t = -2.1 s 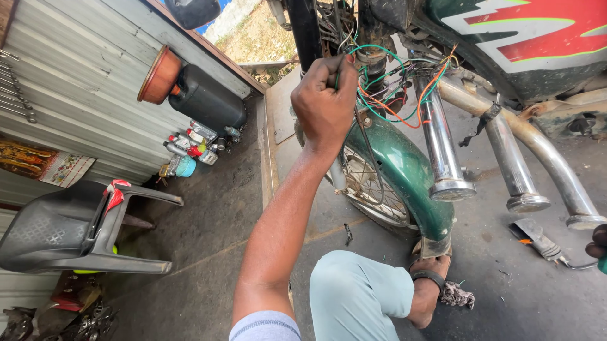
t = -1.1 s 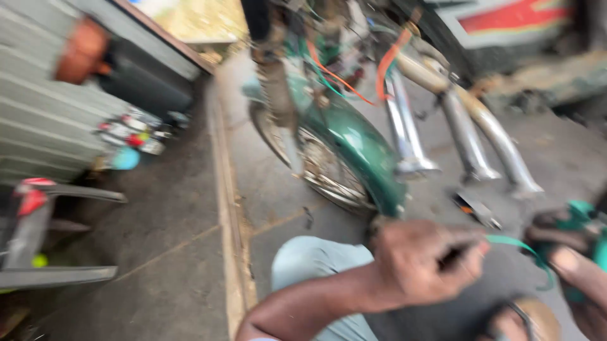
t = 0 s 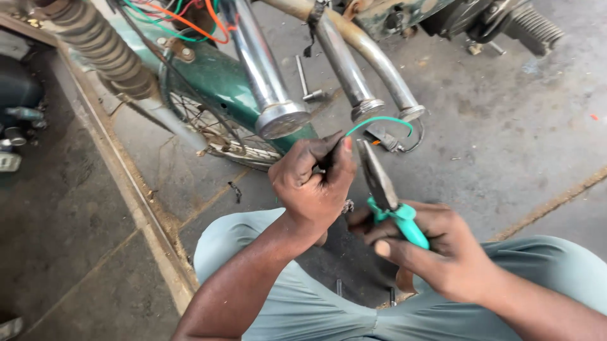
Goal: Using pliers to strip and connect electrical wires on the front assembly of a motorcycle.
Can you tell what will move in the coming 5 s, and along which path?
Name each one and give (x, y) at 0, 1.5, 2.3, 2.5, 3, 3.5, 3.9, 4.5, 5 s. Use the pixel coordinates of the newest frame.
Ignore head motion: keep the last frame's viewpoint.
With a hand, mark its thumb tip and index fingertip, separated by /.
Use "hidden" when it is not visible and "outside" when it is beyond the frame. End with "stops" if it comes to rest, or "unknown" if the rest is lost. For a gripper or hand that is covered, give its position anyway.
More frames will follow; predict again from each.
long-nose pliers with green handles: (391, 204) (394, 172) (425, 133) (433, 125) (441, 125) (423, 147) (393, 171) stops
green insulated wire: (375, 120) (388, 147) (360, 129) (367, 137) (396, 173) (365, 142) (361, 153) (373, 162) (373, 160)
left hand: (347, 146)/(338, 148) (374, 167)/(365, 156) (326, 152)/(323, 144) (339, 152)/(335, 143) (392, 180)/(393, 169) (353, 162)/(350, 145) (349, 161)/(351, 146) (362, 169)/(360, 160) (366, 169)/(360, 166)
right hand: (387, 247)/(375, 238) (402, 212)/(384, 204) (412, 158)/(391, 151) (418, 159)/(400, 157) (410, 170)/(417, 162) (416, 193)/(393, 181) (396, 215)/(375, 200) (403, 206)/(384, 196) (402, 203)/(381, 186)

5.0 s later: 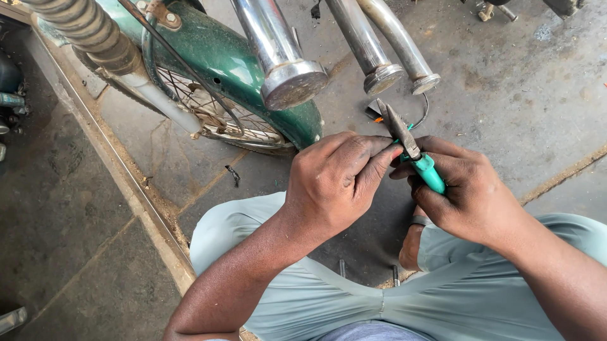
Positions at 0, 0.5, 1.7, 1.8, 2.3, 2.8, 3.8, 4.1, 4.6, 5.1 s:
long-nose pliers with green handles: (414, 153) (412, 153) (406, 146) (409, 141) (416, 151) (393, 159) (392, 177) (393, 182) (542, 93) (459, 115)
green insulated wire: (396, 142) (397, 142) (360, 150) (349, 150) (392, 182) (360, 155) (338, 153) (336, 151) (337, 148) (365, 154)
left hand: (392, 153)/(386, 149) (387, 152)/(382, 141) (394, 152)/(374, 148) (382, 157)/(369, 124) (361, 148)/(346, 122) (384, 148)/(369, 99) (376, 161)/(368, 185) (369, 167)/(359, 197) (370, 162)/(354, 193) (396, 168)/(381, 180)
right hand: (424, 189)/(402, 171) (424, 190)/(407, 182) (419, 188)/(399, 174) (421, 186)/(399, 172) (422, 187)/(411, 174) (407, 201)/(389, 185) (410, 224)/(383, 219) (417, 235)/(401, 240) (516, 128)/(499, 100) (421, 156)/(428, 148)

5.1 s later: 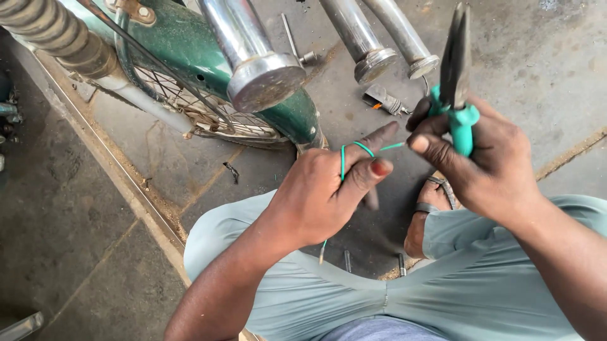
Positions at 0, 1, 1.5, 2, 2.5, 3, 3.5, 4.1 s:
long-nose pliers with green handles: (454, 102) (511, 165) (395, 143) (413, 136) (394, 178) (467, 119) (463, 86) (445, 91)
green insulated wire: (356, 149) (384, 93) (400, 119) (430, 97) (385, 116) (353, 118) (407, 160) (378, 136)
left hand: (386, 164)/(373, 176) (312, 108)/(313, 94) (348, 138)/(336, 112) (365, 151)/(359, 126) (319, 120)/(324, 83) (352, 131)/(357, 113) (413, 213)/(428, 230) (379, 150)/(371, 142)
right hand: (416, 148)/(423, 139) (447, 193)/(432, 182) (401, 197)/(378, 164) (419, 181)/(402, 181) (418, 205)/(410, 209) (423, 190)/(409, 173) (419, 130)/(430, 120) (411, 144)/(405, 129)

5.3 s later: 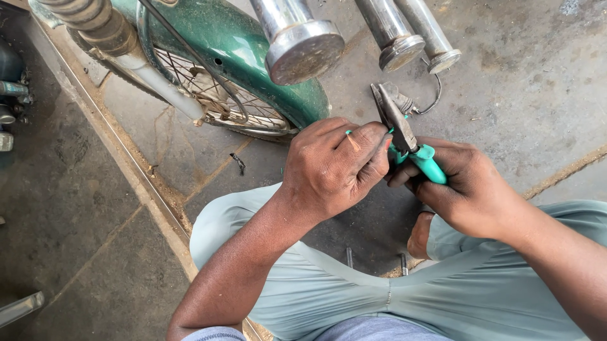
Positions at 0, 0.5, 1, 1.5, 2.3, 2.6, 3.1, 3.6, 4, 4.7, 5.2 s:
long-nose pliers with green handles: (409, 145) (409, 144) (404, 149) (408, 149) (414, 143) (390, 154) (414, 144) (405, 157) (584, 52) (452, 109) (378, 228)
green insulated wire: (375, 133) (375, 132) (381, 136) (386, 148) (378, 143) (366, 140) (381, 128) (365, 130) (350, 115) (357, 112) (379, 125)
left hand: (388, 142)/(382, 128) (388, 141)/(381, 130) (375, 136)/(375, 167) (386, 159)/(375, 183) (412, 142)/(400, 97) (395, 145)/(376, 110) (393, 135)/(370, 144) (383, 140)/(369, 154) (347, 128)/(351, 157) (368, 119)/(384, 120) (387, 138)/(403, 119)
right hand: (427, 189)/(398, 173) (429, 186)/(397, 165) (419, 187)/(399, 179) (418, 184)/(403, 177) (407, 189)/(399, 178) (388, 199)/(387, 187) (402, 182)/(396, 157) (399, 194)/(384, 184) (567, 71)/(546, 37) (451, 152)/(460, 152) (413, 148)/(420, 114)

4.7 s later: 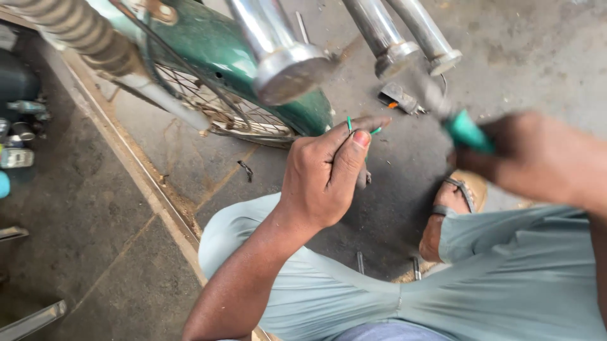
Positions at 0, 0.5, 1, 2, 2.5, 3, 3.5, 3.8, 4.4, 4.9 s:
long-nose pliers with green handles: (453, 118) (380, 249) (380, 249) hidden hidden hidden hidden hidden hidden hidden
green insulated wire: (356, 127) (379, 139) (377, 133) (395, 176) (263, 86) outside outside outside outside outside
left hand: (367, 135)/(384, 133) (387, 152)/(404, 131) (378, 145)/(414, 151) (372, 215)/(372, 190) (49, 42)/outside outside outside outside outside outside
right hand: (457, 158)/(467, 158) (416, 159)/(421, 124) (421, 158)/(431, 143) (413, 175)/(416, 163) (528, 64)/(530, 50) outside outside outside outside outside

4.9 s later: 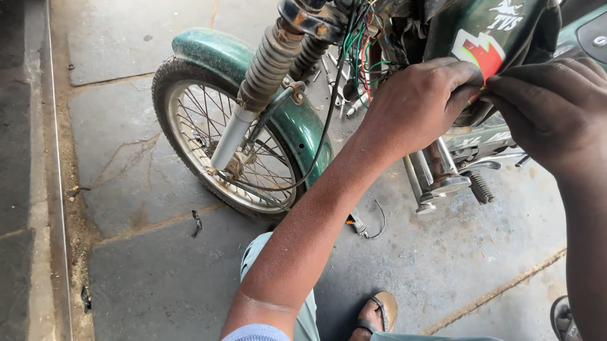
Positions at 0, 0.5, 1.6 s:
green insulated wire: (482, 88) (474, 90) (477, 101)
left hand: (475, 91)/(474, 78) (468, 83)/(460, 99) (467, 88)/(464, 100)
right hand: (487, 92)/(496, 81) (492, 101)/(495, 98) (499, 113)/(501, 94)

